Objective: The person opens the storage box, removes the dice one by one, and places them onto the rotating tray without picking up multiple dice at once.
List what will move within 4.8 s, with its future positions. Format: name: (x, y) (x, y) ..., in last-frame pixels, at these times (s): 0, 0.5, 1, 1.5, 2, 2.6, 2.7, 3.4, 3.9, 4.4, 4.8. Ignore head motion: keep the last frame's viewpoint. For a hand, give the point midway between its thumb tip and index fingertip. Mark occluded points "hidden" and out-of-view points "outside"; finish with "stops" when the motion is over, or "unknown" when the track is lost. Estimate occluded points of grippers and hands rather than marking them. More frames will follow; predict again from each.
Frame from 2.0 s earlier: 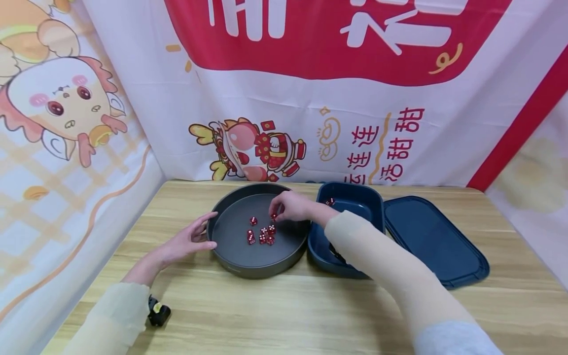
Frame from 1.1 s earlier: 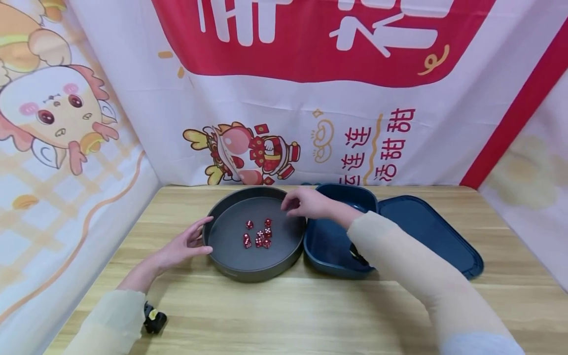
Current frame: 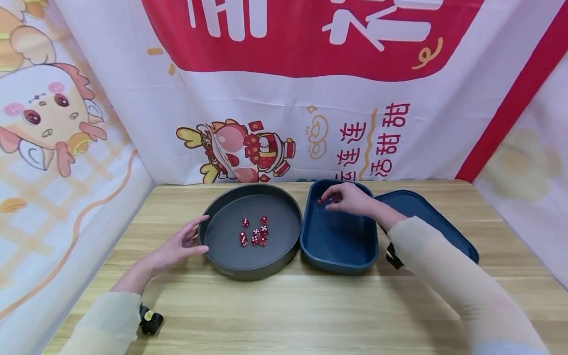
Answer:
red die with white pips: (323, 200) (323, 200) (323, 208) (325, 213) (327, 210) (304, 218) (299, 218) (281, 227) (272, 234) (274, 238) (275, 238)
right hand: (320, 204) (319, 199) (320, 209) (321, 213) (322, 213) (300, 219) (294, 219) (277, 230) (266, 235) (267, 231) (286, 220)

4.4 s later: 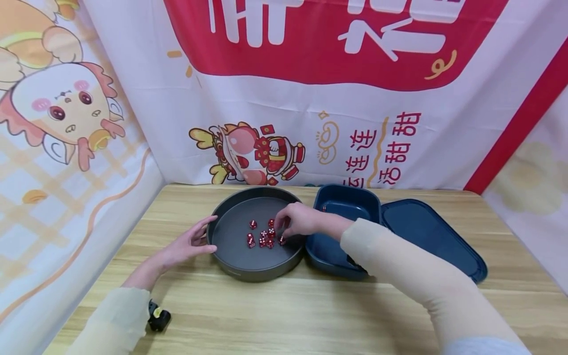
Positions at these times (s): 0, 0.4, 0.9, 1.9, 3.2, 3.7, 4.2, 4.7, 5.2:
red die with white pips: (324, 209) hidden hidden hidden (330, 211) (317, 212) (295, 222) (287, 233) (273, 239)
right hand: (275, 232) (295, 222) (315, 214) (320, 212) (325, 211) (312, 213) (290, 221) (282, 232) (269, 238)

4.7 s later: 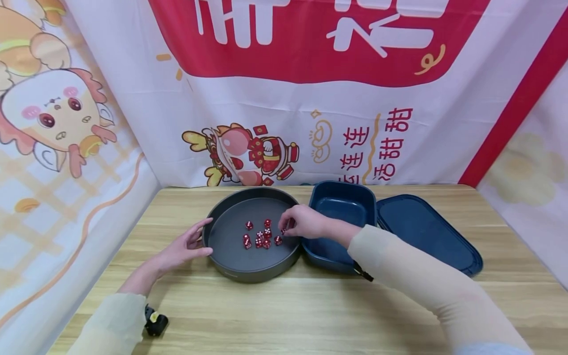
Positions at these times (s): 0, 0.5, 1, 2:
red die with white pips: (281, 233) (267, 239) (251, 248) (255, 252)
right hand: (277, 232) (263, 238) (245, 248) (293, 237)

